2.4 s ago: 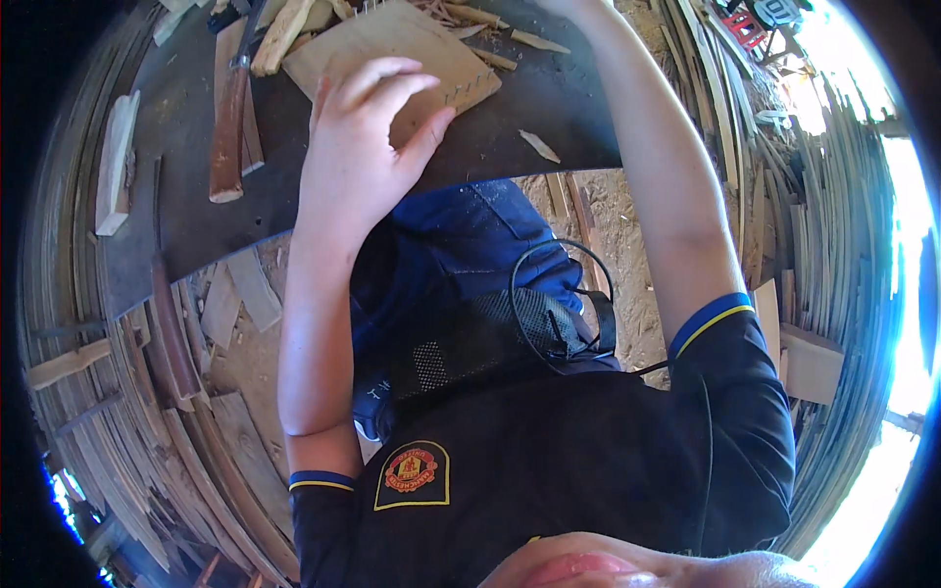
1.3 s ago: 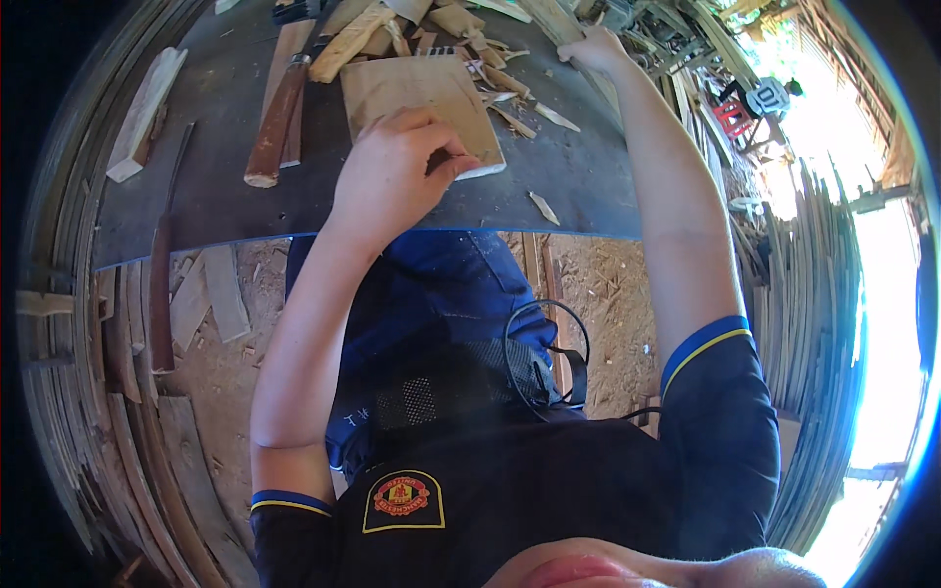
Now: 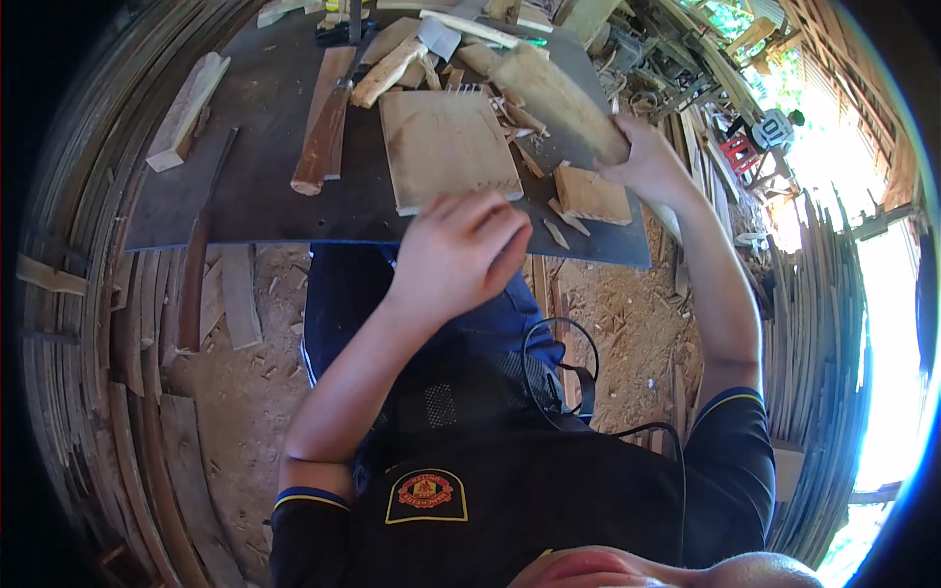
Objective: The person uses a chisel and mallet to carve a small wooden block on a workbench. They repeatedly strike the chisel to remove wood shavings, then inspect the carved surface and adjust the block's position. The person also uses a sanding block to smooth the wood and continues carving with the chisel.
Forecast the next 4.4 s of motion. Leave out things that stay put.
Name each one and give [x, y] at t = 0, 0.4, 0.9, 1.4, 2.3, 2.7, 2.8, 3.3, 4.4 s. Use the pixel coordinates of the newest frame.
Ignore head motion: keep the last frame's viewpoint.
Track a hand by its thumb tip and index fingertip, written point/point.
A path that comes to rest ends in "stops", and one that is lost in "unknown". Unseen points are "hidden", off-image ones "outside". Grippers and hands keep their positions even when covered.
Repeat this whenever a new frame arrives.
long tapered wooden mallet: [603, 140] [557, 145] [575, 155] [495, 111] [574, 185] [578, 192] [580, 195] [555, 188] [631, 253]
small rectangular wooden block: [593, 194] [593, 194] [593, 194] [424, 139] [409, 149] [407, 136] [406, 127] [448, 96] [599, 194]
left hand: [514, 232]/[515, 225] [510, 235]/[510, 234] [509, 229]/[515, 222] [446, 165]/[420, 115] [372, 158]/[401, 131] [373, 143]/[395, 111] [388, 133]/[392, 105] [433, 110]/[420, 85] [588, 208]/[571, 182]
right hand: [599, 169]/[605, 134] [571, 174]/[570, 141] [579, 178]/[574, 136] [477, 139]/[490, 66] [560, 173]/[558, 174] [572, 163]/[558, 157] [572, 165]/[561, 161] [543, 172]/[544, 169] [645, 206]/[629, 210]

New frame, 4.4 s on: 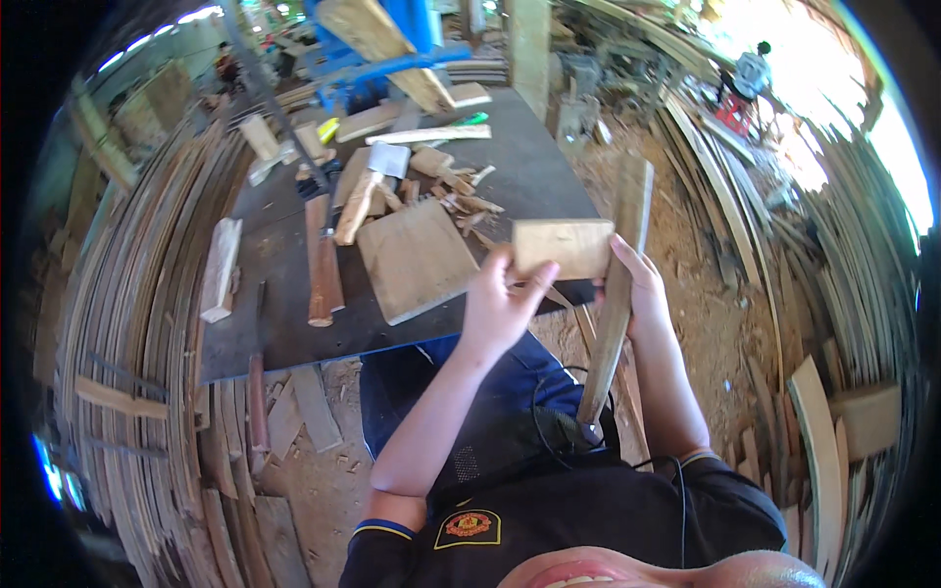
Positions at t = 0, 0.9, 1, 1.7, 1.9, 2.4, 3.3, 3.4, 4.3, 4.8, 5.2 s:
long tapered wooden mallet: [619, 287] [642, 285] [637, 298] [650, 285] [659, 280] [642, 306] [646, 302] [644, 309] [647, 293] stops
small rectangular wooden block: [563, 248] [565, 236] [562, 239] [565, 241] [569, 242] [585, 262] [574, 244] [573, 244] [570, 248] stops
left hand: [551, 268]/[535, 248] [562, 253]/[542, 224] [565, 256]/[545, 235] [562, 261]/[547, 245] [564, 262]/[548, 245] [555, 282]/[578, 259] [569, 275]/[539, 205] [568, 274]/[537, 206] [567, 275]/[537, 218] [563, 272]/[530, 222] [564, 271]/[518, 213]
right hand: [614, 239]/[606, 246] [620, 294]/[649, 242] [622, 308]/[650, 247] [637, 297]/[673, 230] [641, 295]/[675, 233] [626, 303]/[651, 246] [630, 296]/[657, 234] [628, 302]/[650, 239] [626, 288]/[630, 222] [616, 274]/[630, 210] [617, 273]/[625, 217]

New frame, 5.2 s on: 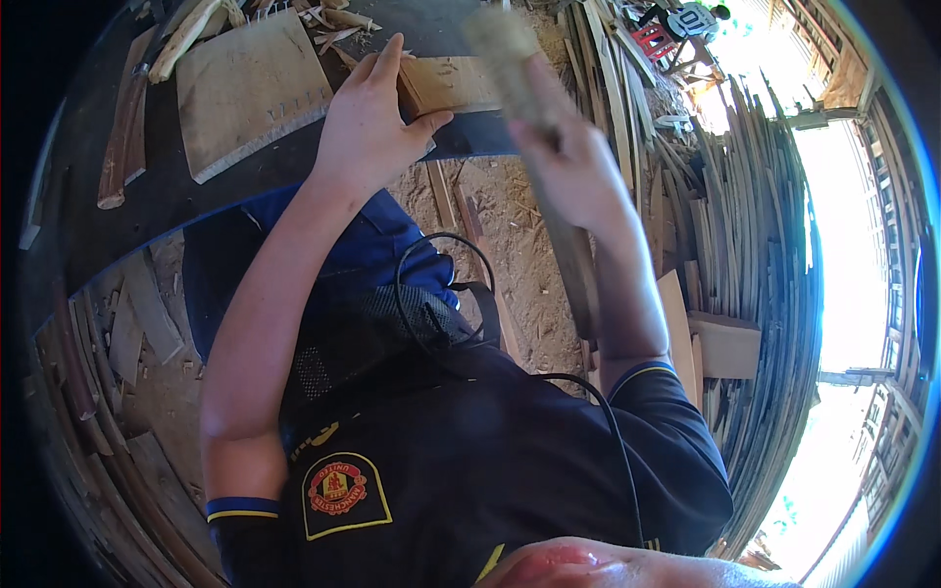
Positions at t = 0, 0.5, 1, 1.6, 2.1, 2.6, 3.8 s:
long tapered wooden mallet: [547, 154] [505, 164] [540, 145] [525, 155] [550, 137] [538, 164] [557, 154]
small rectangular wooden block: [448, 85] [419, 91] [450, 85] [434, 88] [454, 90] [444, 98] [474, 93]
left hand: [444, 112]/[399, 33] [439, 118]/[382, 11] [445, 102]/[393, 19] [440, 116]/[410, 57] [441, 130]/[414, 68] [440, 131]/[413, 70] [446, 88]/[417, 71]
right hand: [520, 125]/[543, 65] [495, 153]/[515, 66] [518, 142]/[552, 56] [501, 146]/[521, 71] [521, 113]/[560, 59] [513, 136]/[529, 71] [542, 125]/[581, 76]

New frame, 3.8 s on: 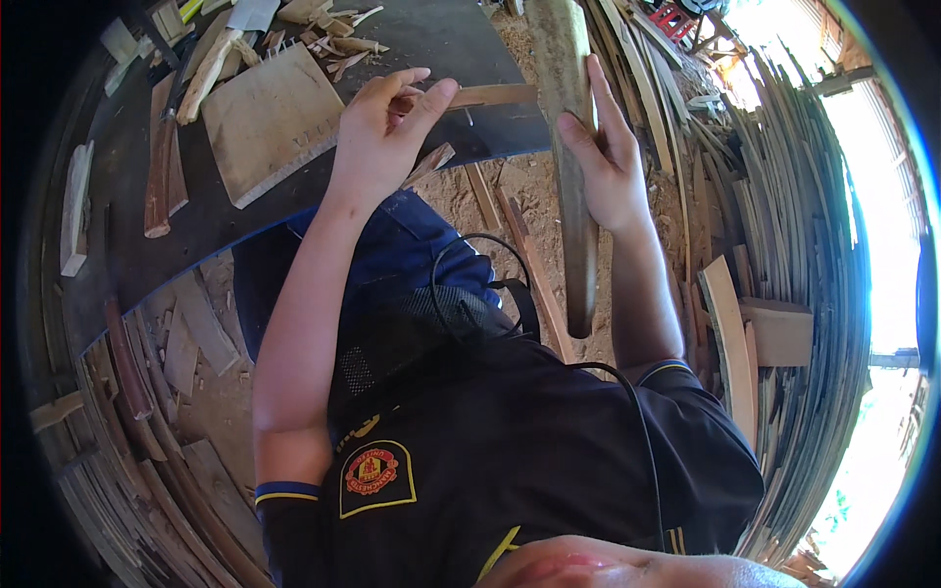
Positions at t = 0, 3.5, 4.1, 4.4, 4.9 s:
long tapered wooden mallet: [573, 147] hidden [530, 68] [616, 46] [637, 144]
small rectangular wooden block: [485, 98] [466, 92] [457, 88] [458, 85] [471, 108]
left hand: [456, 98]/[430, 85] [462, 115]/[416, 120] [448, 116]/[410, 128] [440, 118]/[405, 130] [429, 140]/[462, 119]

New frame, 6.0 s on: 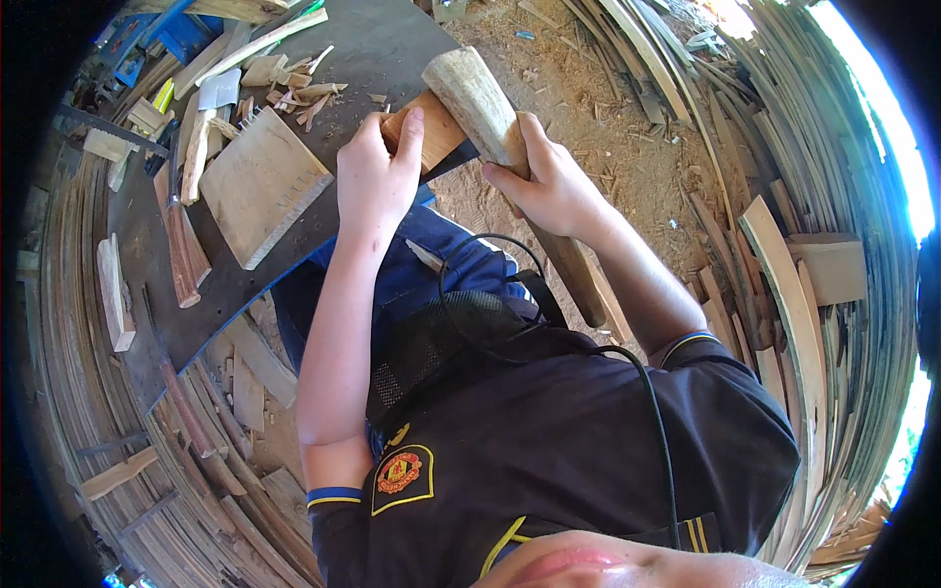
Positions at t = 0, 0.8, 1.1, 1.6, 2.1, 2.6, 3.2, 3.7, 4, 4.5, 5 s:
long tapered wooden mallet: [522, 169] [533, 170] [532, 163] [540, 153] [548, 174] [552, 171] [556, 161] [540, 178] [547, 178] [534, 183] [557, 180]
small rectangular wooden block: [428, 131] [429, 127] [432, 126] [440, 119] [431, 126] [443, 118] [445, 121] [442, 130] [444, 128] [433, 139] [445, 129]
left hand: [422, 111]/[398, 123] [421, 111]/[410, 138] [422, 110]/[411, 139] [422, 106]/[409, 134] [419, 106]/[410, 133] [419, 107]/[408, 133] [425, 107]/[411, 126] [416, 113]/[407, 146] [417, 114]/[407, 145] [428, 118]/[413, 131] [421, 117]/[407, 130]
right hand: [487, 172]/[512, 134] [497, 156]/[507, 66] [496, 154]/[507, 62] [502, 135]/[521, 52] [500, 143]/[500, 47] [505, 125]/[514, 31] [528, 115]/[528, 22] [508, 144]/[512, 46] [511, 137]/[516, 42] [505, 152]/[500, 62] [516, 122]/[536, 21]

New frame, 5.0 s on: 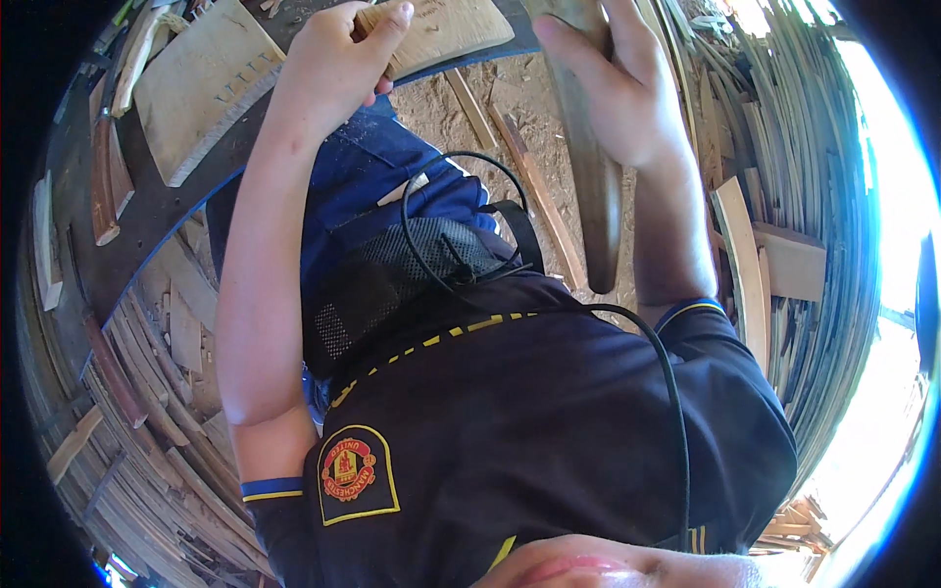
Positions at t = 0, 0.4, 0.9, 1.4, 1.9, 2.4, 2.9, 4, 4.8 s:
long tapered wooden mallet: [585, 103] [557, 114] [555, 87] [520, 3] outside stops
small rectangular wooden block: [440, 31] [426, 31] [419, 18] [436, 46] [408, 4] [309, 52] [213, 81] [213, 85] [204, 104]
long chisel with reddish wooden handle: [94, 331] [94, 331] [94, 331] [94, 331] [94, 331] [94, 331] [109, 318] outside [336, 131]
left hand: [417, 11]/[391, 29] [415, 10]/[388, 36] outside/[375, 35] [375, 13]/[411, 37] outside/[391, 20] [190, 236]/[166, 208] [121, 378]/[135, 360] [229, 121]/[176, 88] [204, 137]/[172, 116]
right hand: [540, 31]/outside [505, 64]/outside [524, 37]/outside outside outside [349, 42]/outside [324, 76]/[309, 13] unknown

